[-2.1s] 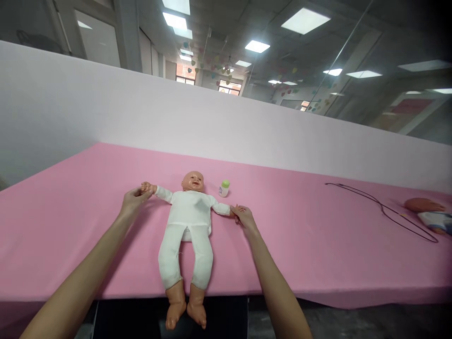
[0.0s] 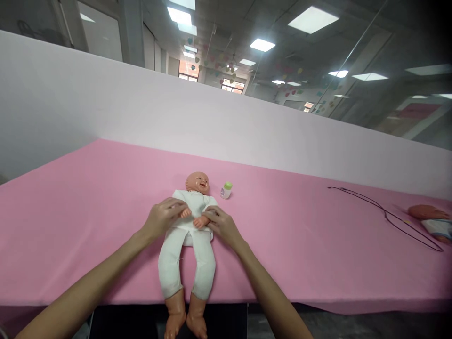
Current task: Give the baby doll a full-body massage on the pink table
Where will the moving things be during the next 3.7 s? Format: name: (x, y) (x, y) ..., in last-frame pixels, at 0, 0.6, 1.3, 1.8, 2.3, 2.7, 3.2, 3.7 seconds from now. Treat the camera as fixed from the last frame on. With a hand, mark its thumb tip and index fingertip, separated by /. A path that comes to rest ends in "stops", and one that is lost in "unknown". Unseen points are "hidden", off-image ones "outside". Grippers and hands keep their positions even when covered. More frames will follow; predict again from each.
left hand: (182, 210)/(188, 209) (150, 190)/(147, 192) (162, 195)/(162, 194) (178, 210)/(183, 209) (148, 190)/(145, 192) (177, 211)/(181, 210) (148, 190)/(144, 193) (176, 210)/(179, 206)
right hand: (208, 218)/(202, 214) (235, 202)/(233, 203) (224, 207)/(224, 204) (212, 218)/(207, 213) (233, 204)/(234, 205) (211, 218)/(206, 214) (235, 203)/(235, 205) (212, 218)/(209, 214)

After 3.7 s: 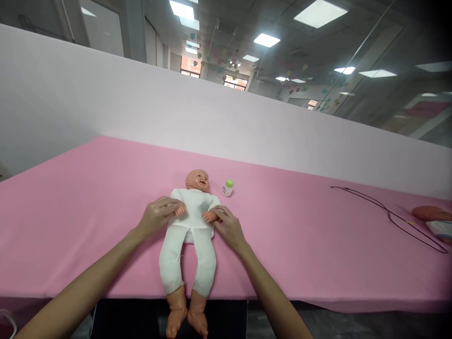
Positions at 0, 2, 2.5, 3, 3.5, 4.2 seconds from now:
right hand: (213, 216)/(210, 212) (200, 193)/(206, 176) (207, 204)/(212, 195) (204, 209)/(208, 198) (237, 208)/(245, 215) (215, 183)/(215, 189)

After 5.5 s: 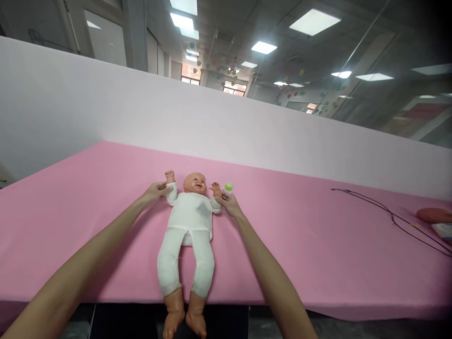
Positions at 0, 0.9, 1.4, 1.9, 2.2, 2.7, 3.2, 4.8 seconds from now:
left hand: (175, 190)/(173, 190) (177, 184)/(174, 190) (166, 215)/(170, 209) (174, 187)/(171, 190) (161, 222)/(167, 218) (179, 181)/(174, 190) (163, 218)/(167, 210) (214, 178)/(227, 181)
right hand: (215, 202)/(213, 195) (213, 190)/(211, 190) (215, 217)/(212, 209) unknown

